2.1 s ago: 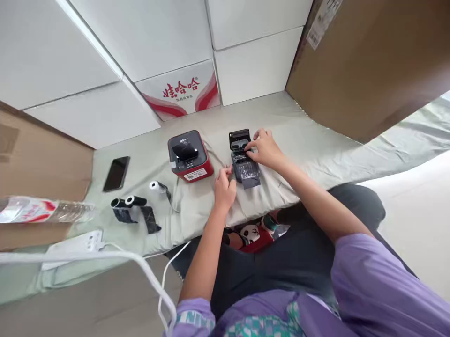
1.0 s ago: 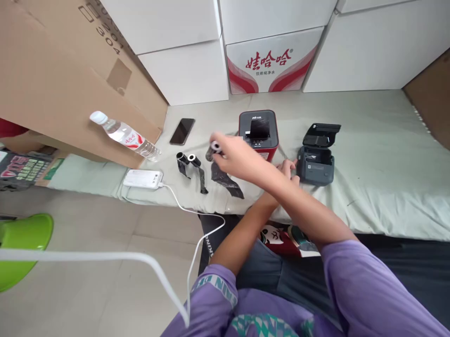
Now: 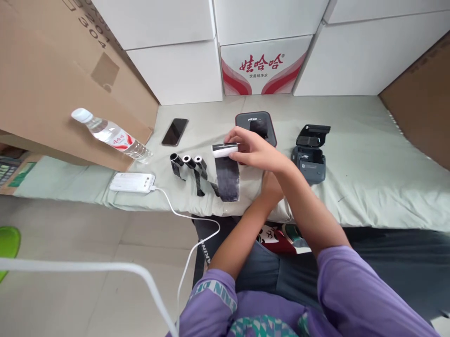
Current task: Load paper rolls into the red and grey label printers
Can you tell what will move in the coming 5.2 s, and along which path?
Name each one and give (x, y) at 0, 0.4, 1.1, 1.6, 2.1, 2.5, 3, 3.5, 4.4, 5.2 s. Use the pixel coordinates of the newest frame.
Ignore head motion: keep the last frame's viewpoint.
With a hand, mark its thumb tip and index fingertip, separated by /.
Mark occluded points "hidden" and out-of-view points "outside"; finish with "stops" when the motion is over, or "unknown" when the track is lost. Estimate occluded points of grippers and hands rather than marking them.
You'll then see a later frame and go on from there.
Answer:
red label printer: (256, 128) (256, 128) (256, 128) (256, 128) (256, 128) (256, 128) (256, 128) (256, 128) (256, 128) (256, 139)
white paper roll with dark tail: (225, 151) (345, 147) (322, 140) (326, 141) (336, 140) (307, 148) (304, 157) hidden hidden hidden
left hand: (287, 174)/(289, 164) (291, 189)/(301, 178) (307, 247)/(314, 250) (308, 248)/(314, 250) (307, 246)/(312, 248) (305, 247)/(307, 247) (304, 246)/(308, 247) (304, 246)/(307, 246) (303, 248)/(305, 247) (236, 142)/(230, 136)
right hand: (227, 157)/(225, 147) (343, 154)/(346, 142) (323, 142)/(324, 129) (322, 152)/(325, 131) (345, 133)/(328, 136) (316, 152)/(300, 145) (315, 155)/(306, 156) (322, 144)/(311, 143) (320, 156)/(312, 163) (265, 151)/(274, 134)

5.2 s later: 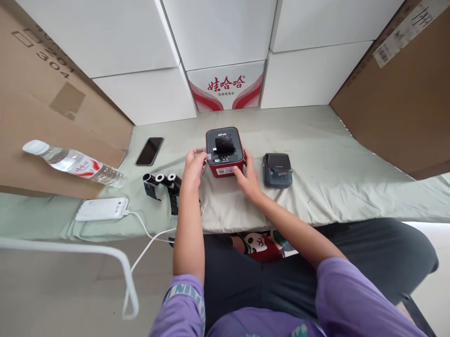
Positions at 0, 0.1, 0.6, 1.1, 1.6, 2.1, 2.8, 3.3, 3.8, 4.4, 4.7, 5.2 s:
black paper roll with printed tail: (174, 179) (174, 179) (174, 179) (174, 179) (174, 179) (174, 179) (173, 177) (168, 158) (205, 152) (215, 134) (222, 136) (227, 141)
black and white paper roll: (224, 144) (224, 144) (224, 144) (221, 143) (207, 136) (190, 169) (192, 173) stops
left hand: (207, 156)/(201, 151) (208, 157)/(201, 152) (207, 154)/(204, 153) (216, 150)/(219, 149) (207, 139)/(206, 130) (193, 171)/(193, 166) (175, 181)/(177, 175) (169, 163)/(175, 149) (203, 147)/(206, 141) (218, 144)/(218, 134) (223, 144)/(224, 132) (226, 146)/(233, 137)

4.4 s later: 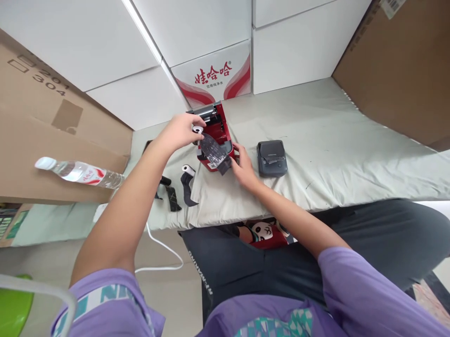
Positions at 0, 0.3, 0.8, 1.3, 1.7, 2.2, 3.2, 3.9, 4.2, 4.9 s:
black paper roll with printed tail: (199, 130) (207, 131) (215, 135) (215, 139) (210, 136) stops
left hand: (206, 139)/(206, 129) (212, 139)/(213, 126) (217, 140)/(224, 130) (221, 144)/(224, 135) (203, 115)/(205, 107) (205, 122)/(205, 137) (231, 133)/(230, 128) (255, 169)/(259, 162) (254, 171)/(258, 163) (252, 168)/(255, 161)
right hand: (227, 157)/(229, 143) (227, 156)/(229, 143) (227, 157)/(229, 144) (226, 157)/(229, 143) (227, 158)/(229, 143) (228, 157)/(230, 144) (265, 165)/(261, 153) (287, 153)/(291, 145) (286, 154)/(291, 144) (285, 140)/(277, 135)

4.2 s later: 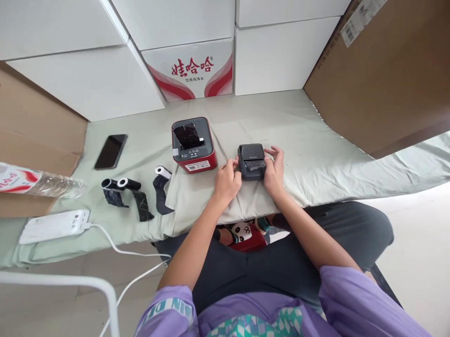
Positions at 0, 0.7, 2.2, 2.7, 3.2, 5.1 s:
white paper roll with dark tail: hidden (249, 153) (254, 147) (154, 161) (143, 179) (145, 180)
black and white paper roll: (162, 172) (162, 172) (162, 172) (162, 172) hidden (256, 155)
left hand: (236, 174)/(240, 166) (233, 172)/(237, 164) (250, 175)/(244, 156) unknown
right hand: (266, 158)/(271, 149) (266, 145)/(259, 140) (255, 151)/(257, 146) (156, 163)/(155, 152) (140, 185)/(135, 184) (261, 161)/(262, 149)

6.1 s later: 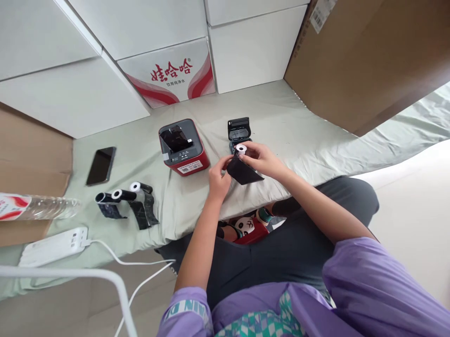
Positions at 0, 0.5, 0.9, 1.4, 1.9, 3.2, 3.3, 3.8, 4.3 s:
grey label printer: (240, 140) (240, 140) (240, 140) (240, 140) (240, 140) (242, 152) (242, 155) stops
black and white paper roll: (240, 152) (259, 118) (257, 126) (240, 142) (239, 142) (248, 167) stops
left hand: (233, 166)/(235, 159) (235, 164)/(239, 163) (238, 167)/(241, 168) (237, 166)/(240, 167) (232, 164)/(235, 160) (232, 164)/(235, 161) (231, 163)/(234, 161) (232, 165)/(235, 163) (229, 166)/(230, 155)
right hand: (236, 157)/(235, 153) (252, 122)/(257, 108) (268, 128)/(258, 124) (245, 145)/(236, 140) (246, 143)/(235, 139) (245, 134)/(239, 128) (248, 139)/(241, 138) (245, 154)/(239, 155) (257, 152)/(250, 141)

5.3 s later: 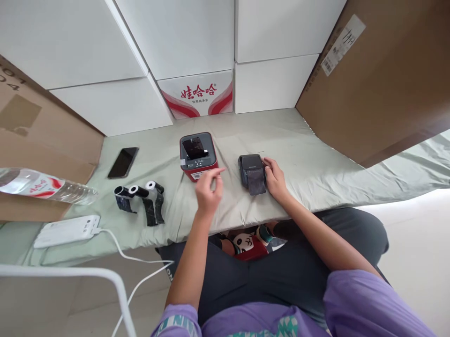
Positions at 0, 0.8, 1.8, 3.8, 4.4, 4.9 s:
black paper roll with printed tail: (195, 147) (195, 147) (154, 150) (170, 183) stops
black paper roll with white end: (138, 191) (138, 191) (138, 191) hidden (198, 151) (199, 156)
left hand: (217, 175)/(222, 169) (181, 161)/(178, 157) (156, 154)/(157, 145) unknown

